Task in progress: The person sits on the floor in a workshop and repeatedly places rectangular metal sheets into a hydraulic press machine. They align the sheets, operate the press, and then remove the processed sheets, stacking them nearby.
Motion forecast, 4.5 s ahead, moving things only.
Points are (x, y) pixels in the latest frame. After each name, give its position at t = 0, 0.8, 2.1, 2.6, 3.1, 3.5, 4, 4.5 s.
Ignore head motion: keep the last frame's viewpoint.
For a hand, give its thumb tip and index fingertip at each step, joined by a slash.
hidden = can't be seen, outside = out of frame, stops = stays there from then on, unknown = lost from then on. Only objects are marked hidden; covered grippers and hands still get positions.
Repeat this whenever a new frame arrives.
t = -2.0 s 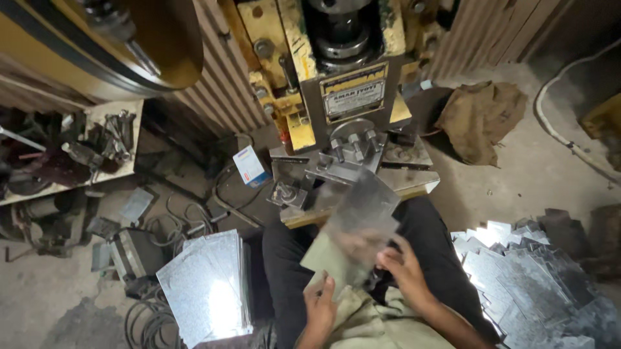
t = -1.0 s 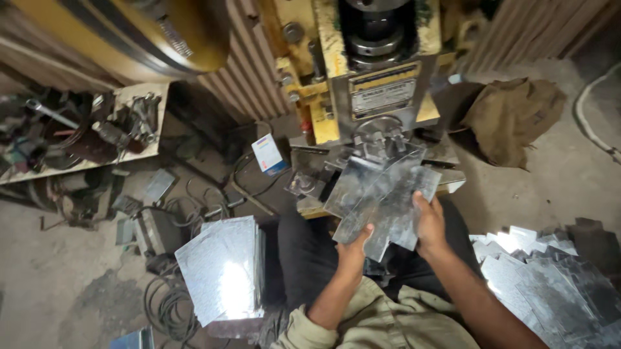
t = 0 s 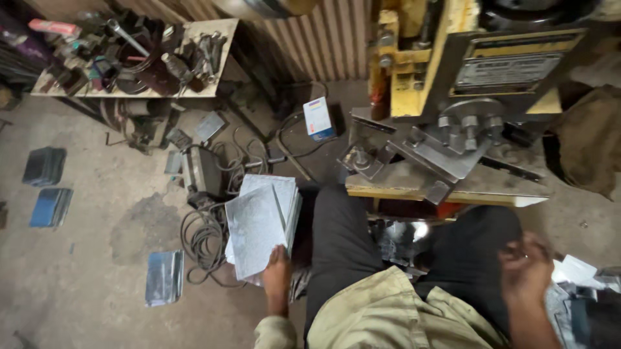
galvanized metal sheet: (256, 231) (426, 232) (455, 238) (435, 212) (442, 192) (440, 192) (475, 224) (469, 183)
left hand: (285, 256)/(280, 241) (346, 227)/(346, 223) (400, 272)/(413, 249) (419, 246)/(411, 225) (424, 218)/(412, 202) (424, 214)/(415, 200) (403, 270)/(424, 253) (430, 279)/(460, 232)
right hand: (529, 241)/(534, 240) (440, 281)/(440, 259) (462, 250)/(451, 234) (478, 217)/(470, 204) (483, 190)/(481, 179) (500, 208)/(540, 190) (475, 246)/(488, 239) (476, 191)/(474, 184)

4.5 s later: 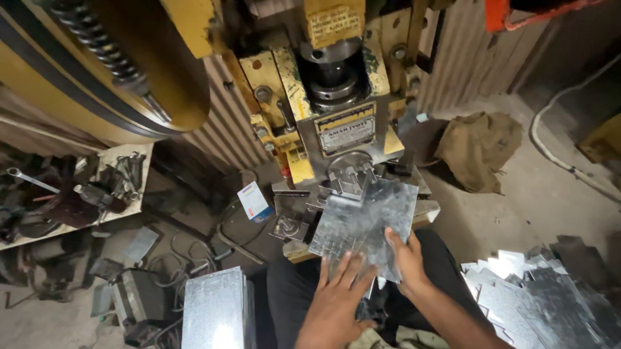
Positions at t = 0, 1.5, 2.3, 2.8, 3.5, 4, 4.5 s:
galvanized metal sheet: (213, 317) (213, 317) (200, 326) (205, 324) (381, 269) (366, 235) (363, 259)
left hand: (370, 323)/(377, 269) (354, 263)/(351, 255) (241, 297)/(210, 299) outside/(215, 339) (336, 255)/(318, 227) (349, 271)/(358, 243) (343, 287)/(348, 268)
right hand: (387, 229)/(386, 222) (402, 235)/(397, 225) (507, 263)/(504, 258) (476, 262)/(479, 264) (405, 289)/(406, 271) (389, 238)/(387, 228) (415, 244)/(388, 243)

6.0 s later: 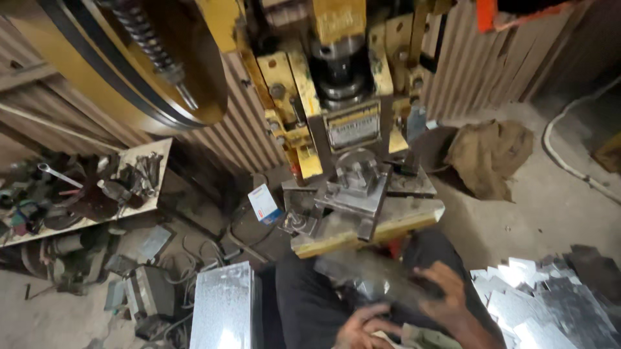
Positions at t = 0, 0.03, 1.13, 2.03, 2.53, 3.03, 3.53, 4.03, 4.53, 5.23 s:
galvanized metal sheet: (376, 278) (397, 267) (385, 267) (370, 240) (415, 245) (384, 249) (379, 246) (376, 252) (458, 260) hidden
galvanized metal sheet: (221, 313) (221, 313) (221, 313) (221, 313) (221, 313) (221, 313) (221, 313) (221, 313) (214, 341) (215, 330)
left hand: (366, 324)/(375, 297) (362, 332)/(378, 306) (356, 310)/(350, 287) (362, 266)/(354, 253) (249, 300)/(250, 295) (292, 288)/(293, 281) (268, 311)/(236, 302) (255, 322)/(239, 311) outside/(247, 333) outside
right hand: (413, 282)/(417, 264) (412, 286)/(418, 268) (408, 275)/(399, 270) (401, 232)/(401, 224) (455, 246)/(454, 251) (432, 249)/(430, 248) (425, 239)/(423, 240) (411, 240)/(412, 229) (487, 261)/(485, 255) (509, 292)/(509, 286)

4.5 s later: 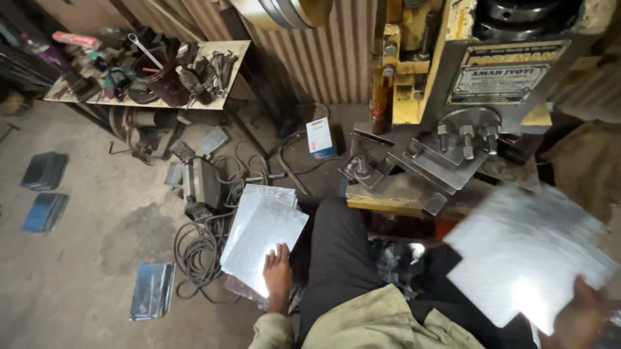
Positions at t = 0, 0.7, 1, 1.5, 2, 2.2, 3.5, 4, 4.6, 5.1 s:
galvanized metal sheet: (265, 242) (268, 236) (261, 240) (254, 247) (300, 217) (402, 229) (463, 201) (436, 240) (452, 198) (463, 233)
left hand: (283, 259)/(282, 241) (258, 246)/(255, 247) (276, 262)/(247, 258) (239, 283)/(242, 298) (255, 248)/(245, 243) (338, 251)/(328, 241) (424, 227)/(446, 211) (415, 279)/(400, 254) (437, 225)/(427, 208) (407, 288)/(432, 274)
right hand: (570, 270)/(570, 262) (577, 307)/(579, 302) (536, 283)/(535, 280) (378, 269)/(372, 269) (385, 276)/(374, 274) (410, 287)/(401, 264) (485, 217)/(466, 207) (457, 266)/(453, 256) (507, 221)/(525, 207) (460, 261)/(467, 252)

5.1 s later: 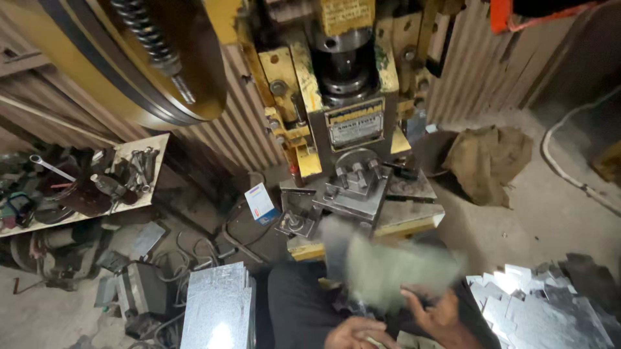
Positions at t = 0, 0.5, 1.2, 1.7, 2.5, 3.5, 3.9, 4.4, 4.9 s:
galvanized metal sheet: (390, 267) (377, 255) (381, 249) (381, 232) (396, 276) (375, 240) (436, 259) hidden hidden
galvanized metal sheet: (215, 316) (215, 316) (215, 316) (215, 316) (215, 316) (215, 316) (215, 316) (211, 319) (382, 276)
left hand: (361, 337)/(380, 315) outside/(383, 288) (367, 306)/(386, 281) (374, 283)/(382, 254) (367, 331)/(372, 313) (359, 265)/(356, 256) (263, 297)/(253, 293) (207, 344)/(203, 338) (334, 277)/(333, 266)
right hand: (404, 292)/(407, 282) (403, 264)/(403, 253) (407, 261)/(408, 247) (405, 240)/(403, 231) (414, 287)/(398, 278) (406, 234)/(404, 227) (471, 263)/(467, 259) (464, 292)/(465, 289) (408, 315)/(406, 295)

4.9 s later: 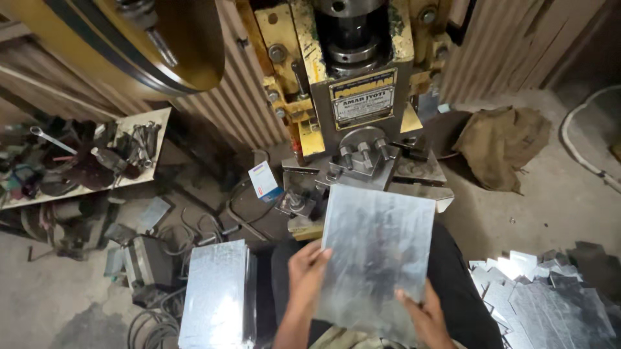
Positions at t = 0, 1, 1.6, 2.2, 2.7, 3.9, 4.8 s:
galvanized metal sheet: (375, 260) (366, 221) (391, 265) (367, 227) (363, 216) (394, 202) (373, 253)
left hand: (330, 254)/(329, 243) (354, 263)/(367, 234) (364, 313)/(367, 286) (363, 266)/(351, 248) (360, 244)/(347, 231) (386, 304)/(378, 253) (340, 290)/(342, 282)
right hand: (404, 290)/(403, 271) (397, 232)/(394, 221) (417, 266)/(404, 257) (405, 231)/(403, 220) (423, 222)/(431, 209) (397, 220)/(393, 216) (391, 269)/(390, 256)

